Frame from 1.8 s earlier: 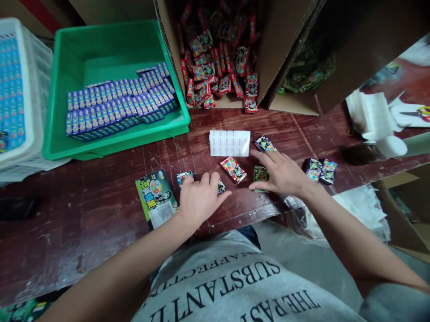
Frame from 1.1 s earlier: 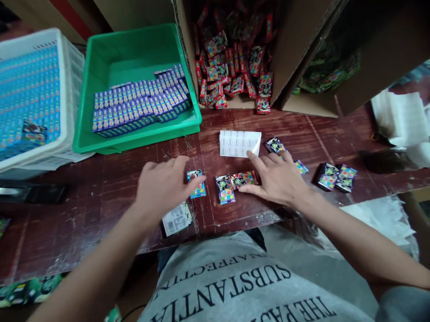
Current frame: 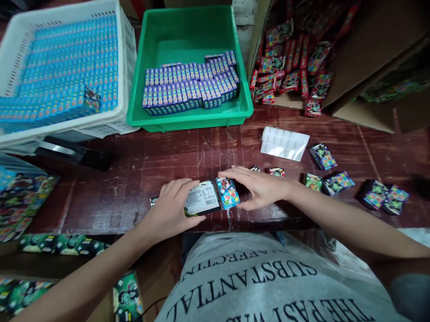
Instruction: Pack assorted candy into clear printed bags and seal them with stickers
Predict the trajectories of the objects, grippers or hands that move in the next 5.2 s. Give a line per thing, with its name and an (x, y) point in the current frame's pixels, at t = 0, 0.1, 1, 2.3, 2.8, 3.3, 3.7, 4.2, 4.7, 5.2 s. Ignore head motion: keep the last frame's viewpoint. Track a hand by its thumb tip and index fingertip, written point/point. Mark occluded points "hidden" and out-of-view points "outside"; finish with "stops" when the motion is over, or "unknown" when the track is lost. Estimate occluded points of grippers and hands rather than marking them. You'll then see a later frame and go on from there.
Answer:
clear printed candy bag: (189, 199) (191, 199) (218, 189) (247, 184) (254, 186) (269, 190) (272, 192) (295, 195) (285, 192) (281, 185)
small purple candy box: (254, 170) (254, 171) (260, 187) hidden hidden hidden hidden hidden hidden hidden
red candy packet: (277, 173) (277, 173) (277, 173) (269, 189) (267, 189) hidden hidden hidden hidden hidden
green candy packet: (312, 182) (312, 182) (312, 182) (312, 182) (312, 182) (293, 197) (288, 189) (287, 162) (280, 164) hidden
left hand: (201, 214)/(198, 183) (205, 215)/(204, 183) (223, 204)/(224, 175) (248, 201)/(254, 172) (252, 199)/(260, 173) (264, 204)/(273, 176) (267, 204)/(277, 174) (283, 187)/(274, 162) (272, 175)/(264, 159) (267, 170)/(261, 155)
right hand: (241, 204)/(222, 173) (241, 202)/(221, 174) (258, 212)/(258, 160) (287, 201)/(275, 176) (278, 205)/(274, 173) (307, 214)/(300, 179) (297, 204)/(290, 173) (301, 168)/(298, 145) (290, 170)/(284, 151) (278, 159)/(270, 154)

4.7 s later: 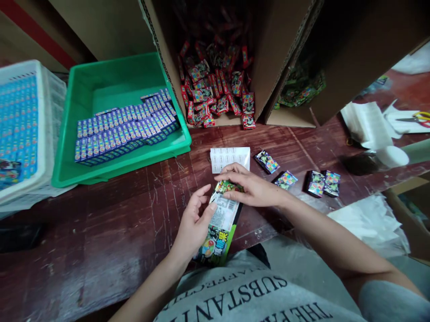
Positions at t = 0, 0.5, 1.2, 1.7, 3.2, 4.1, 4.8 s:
clear printed candy bag: (219, 224) (218, 218) (214, 217) (214, 219) (221, 218) (208, 233) (211, 237)
left hand: (216, 203)/(210, 186) (211, 198)/(206, 184) (205, 190)/(204, 185) (208, 192)/(209, 195) (216, 194)/(218, 191) (201, 207)/(200, 194) (194, 230)/(185, 205)
right hand: (226, 195)/(217, 178) (215, 187)/(209, 183) (226, 194)/(221, 184) (221, 190)/(222, 193) (224, 189)/(216, 175) (223, 204)/(224, 167) (221, 218)/(236, 178)

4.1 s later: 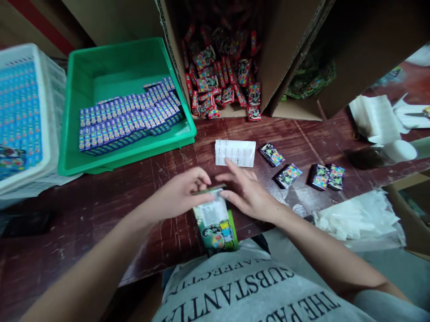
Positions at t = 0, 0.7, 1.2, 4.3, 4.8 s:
clear printed candy bag: (215, 221) (217, 226) (213, 237) (159, 249) (169, 245)
left hand: (207, 197)/(206, 184) (200, 218)/(191, 194) (199, 200)/(199, 202) unknown
right hand: (229, 194)/(231, 157) (227, 207)/(243, 169) (220, 200)/(223, 161) (183, 253)/(151, 229) (193, 255)/(179, 226)

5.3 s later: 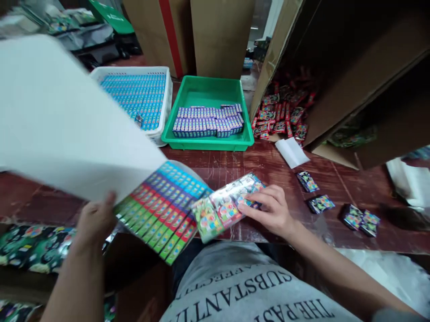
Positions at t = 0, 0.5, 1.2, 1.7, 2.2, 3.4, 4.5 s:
clear printed candy bag: (227, 207) (214, 197) (205, 162) (204, 163) (208, 162) hidden hidden
candy display box with lid: (161, 210) (208, 212) (215, 190) (218, 192) (224, 200) (215, 182) (216, 191)
left hand: (122, 188)/(118, 203) (186, 158)/(189, 157) (171, 134)/(180, 142) (168, 149)/(177, 153) (193, 166)/(184, 158) (220, 224)/(231, 201) (201, 215)/(210, 190)
right hand: (252, 208)/(238, 209) (229, 206)/(222, 176) (221, 175)/(208, 172) (228, 167)/(207, 164) (220, 181)/(214, 163) (259, 205)/(245, 200) (255, 201)/(251, 175)

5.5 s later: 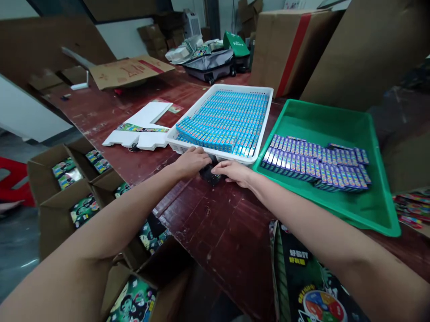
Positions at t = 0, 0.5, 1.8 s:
candy display box with lid: (316, 282) (316, 282) (322, 258)
left hand: (203, 167)/(209, 166) (203, 169)/(212, 163) outside

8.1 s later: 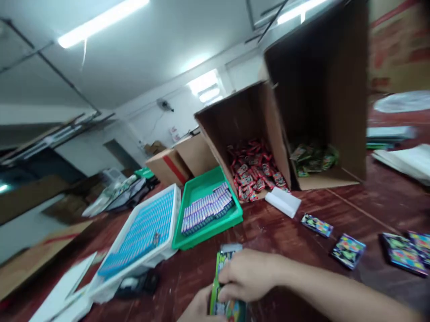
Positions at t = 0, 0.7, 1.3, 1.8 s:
clear printed candy bag: (228, 282) (232, 274) (235, 289) (230, 288)
stack of clear printed bags: (227, 261) (223, 259) (223, 256) (219, 264)
left hand: outside/(240, 303) (225, 262)/(224, 259) (226, 271)/(222, 261) (217, 266)/(219, 262)
right hand: (220, 306)/(235, 298) (234, 260)/(238, 264) (238, 262)/(235, 249) (231, 263)/(227, 260)

